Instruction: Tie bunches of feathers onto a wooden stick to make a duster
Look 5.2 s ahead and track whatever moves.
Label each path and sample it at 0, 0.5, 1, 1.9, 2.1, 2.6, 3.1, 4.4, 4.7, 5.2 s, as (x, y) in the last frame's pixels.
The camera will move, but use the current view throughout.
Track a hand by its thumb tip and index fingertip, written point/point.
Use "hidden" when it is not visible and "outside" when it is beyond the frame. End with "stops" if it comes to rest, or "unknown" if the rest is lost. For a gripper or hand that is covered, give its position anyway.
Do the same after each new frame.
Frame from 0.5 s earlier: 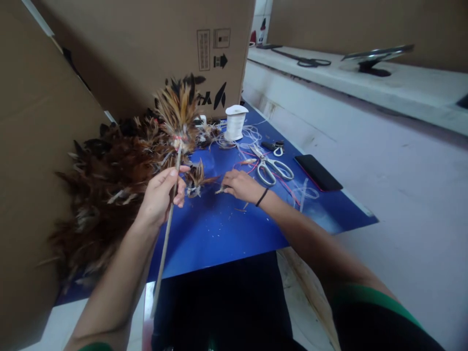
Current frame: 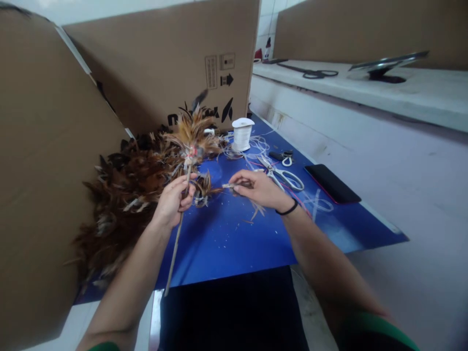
feather duster on wooden stick: (191, 156) (198, 150) (216, 134) (221, 138) (221, 139) (223, 141) (210, 143) (182, 132) (187, 134) (188, 135)
small brown feather bunch: (235, 185) (235, 143) (234, 138) (220, 148) (221, 148) (225, 144) hidden hidden hidden hidden
long golden feather bunch: hidden hidden hidden hidden hidden hidden hidden (208, 169) (228, 159) (231, 95)
left hand: (193, 182)/(197, 176) (203, 171)/(204, 167) (214, 153)/(215, 148) (214, 153)/(221, 154) (222, 157)/(223, 164) (221, 157)/(222, 173) (209, 148)/(212, 166) (184, 139)/(191, 157) (189, 143)/(193, 159) (193, 144)/(197, 152)
right hand: (236, 189)/(231, 186) (230, 148)/(224, 145) (240, 139)/(226, 140) (227, 153)/(210, 151) (227, 152)/(214, 150) (227, 148)/(214, 139) (246, 139)/(232, 131) (207, 176)/(207, 174) (222, 150)/(226, 150) (251, 115)/(251, 107)

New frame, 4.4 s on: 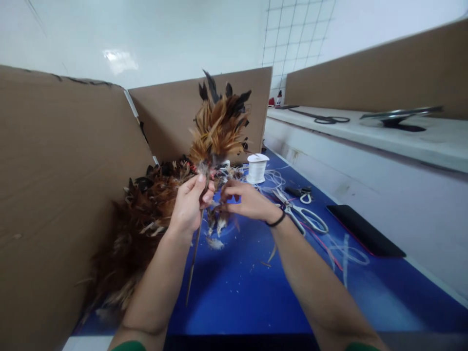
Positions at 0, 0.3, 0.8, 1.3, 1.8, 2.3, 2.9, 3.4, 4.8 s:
feather duster on wooden stick: (207, 168) (211, 170) (211, 170) (222, 170) (223, 172) (226, 173) stops
long golden feather bunch: (224, 200) (246, 194) (251, 144) (221, 161) (277, 150) (248, 165) (250, 165) hidden (245, 164)
left hand: (208, 174)/(212, 189) (212, 177)/(213, 190) (215, 178)/(217, 184) (225, 181)/(225, 188) (226, 182)/(225, 190) (227, 183)/(229, 189) (228, 184)/(234, 194) (229, 184)/(233, 194) (229, 185)/(230, 192)
right hand: (223, 206)/(223, 205) (241, 186)/(244, 186) (269, 161)/(269, 154) (233, 175)/(233, 171) (255, 166)/(258, 168) (229, 178)/(234, 182) (229, 179)/(232, 182) unknown

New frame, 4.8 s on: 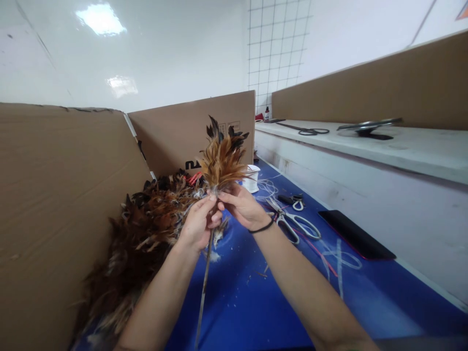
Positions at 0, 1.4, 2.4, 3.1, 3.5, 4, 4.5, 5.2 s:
feather duster on wooden stick: (216, 188) (221, 190) (218, 193) (199, 186) (198, 185) (207, 190) (220, 195) (228, 197)
small brown feather bunch: (220, 232) hidden hidden (215, 231) (219, 218) (232, 188) (224, 201) (229, 203)
left hand: (219, 196)/(220, 203) (229, 201)/(230, 205) (221, 197)/(225, 205) (200, 186)/(208, 192) (199, 185)/(206, 193) (212, 192)/(216, 198) (227, 200)/(230, 208) (230, 203)/(230, 217)
right hand: (218, 196)/(219, 193) (223, 193)/(229, 201) (224, 198)/(225, 198) (222, 241)/(216, 243) (222, 218)/(221, 217) (235, 188)/(232, 183) (240, 195)/(225, 200) (236, 199)/(227, 205)

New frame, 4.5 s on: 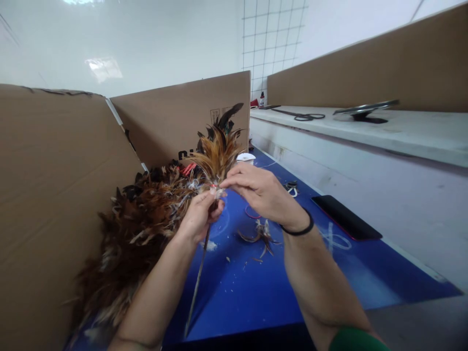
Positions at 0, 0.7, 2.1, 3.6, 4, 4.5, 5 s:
feather duster on wooden stick: (215, 184) (223, 187) (208, 185) (218, 188) (229, 190) stops
dark brown feather bunch: (260, 235) (260, 235) (260, 235) (246, 192) (230, 196) stops
left hand: (222, 190)/(226, 197) (226, 192)/(226, 207) (213, 185)/(217, 194) (220, 190)/(226, 200) (232, 197)/(235, 208) (236, 199)/(236, 210) (235, 205)/(232, 210)
right hand: (235, 183)/(220, 189) (231, 188)/(223, 195) (260, 199)/(252, 200) (245, 180)/(239, 176) (238, 184)/(228, 192) (237, 191)/(229, 198) (235, 191)/(228, 198)

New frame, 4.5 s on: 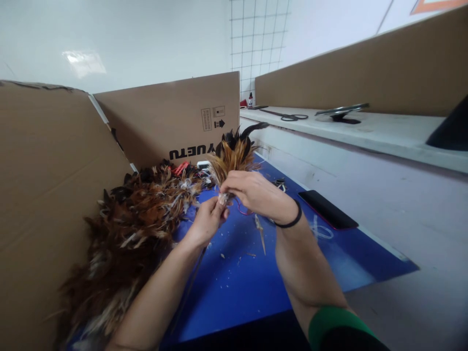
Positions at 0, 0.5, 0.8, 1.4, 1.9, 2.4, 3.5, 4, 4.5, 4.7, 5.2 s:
feather duster on wooden stick: (226, 189) (225, 188) (224, 188) (207, 185) (203, 181) (207, 182) (209, 181) (205, 185) (201, 190) stops
left hand: (230, 196)/(230, 208) (229, 202)/(226, 208) (227, 194)/(226, 207) (213, 186)/(215, 198) (207, 185)/(208, 200) (209, 189)/(212, 202) (208, 180)/(216, 192) (207, 185)/(213, 198) (203, 189)/(204, 203) (203, 191)/(204, 202) (207, 190)/(205, 202)
right hand: (230, 189)/(222, 196) (229, 189)/(222, 196) (227, 190)/(222, 196) (229, 184)/(228, 191) (200, 189)/(209, 193) (204, 185)/(210, 186) (210, 182)/(213, 186) (207, 188)/(209, 189) (203, 194)/(200, 186) (202, 194)/(199, 185) (203, 194)/(202, 190)

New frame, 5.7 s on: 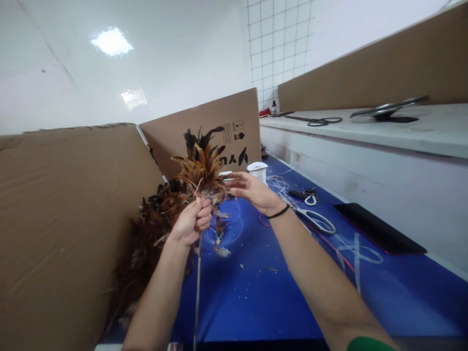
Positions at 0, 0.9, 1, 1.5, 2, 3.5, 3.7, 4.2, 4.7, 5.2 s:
feather duster on wooden stick: (200, 194) (192, 210) (192, 211) (192, 212) (194, 214) (218, 216) (218, 215) (219, 215) (220, 216) (223, 219)
small brown feather tuft: (219, 226) (215, 232) (216, 237) (217, 233) (219, 229) (218, 220) (218, 220) (219, 221) (220, 218) hidden
left hand: (204, 196)/(205, 207) (195, 206)/(197, 215) (194, 207)/(197, 215) (194, 207)/(197, 216) (197, 209)/(200, 217) (227, 222)/(225, 229) (228, 223)/(226, 229) (229, 227)/(224, 229) (224, 218)/(224, 230) (226, 219)/(225, 230)
right hand: (229, 193)/(228, 177) (225, 232)/(221, 233) (225, 243)/(223, 242) (228, 236)/(222, 240) (225, 230)/(222, 231) (222, 217)/(219, 221) (222, 217)/(221, 222) (222, 217)/(220, 221) (223, 217)/(221, 222) (237, 182)/(232, 181)

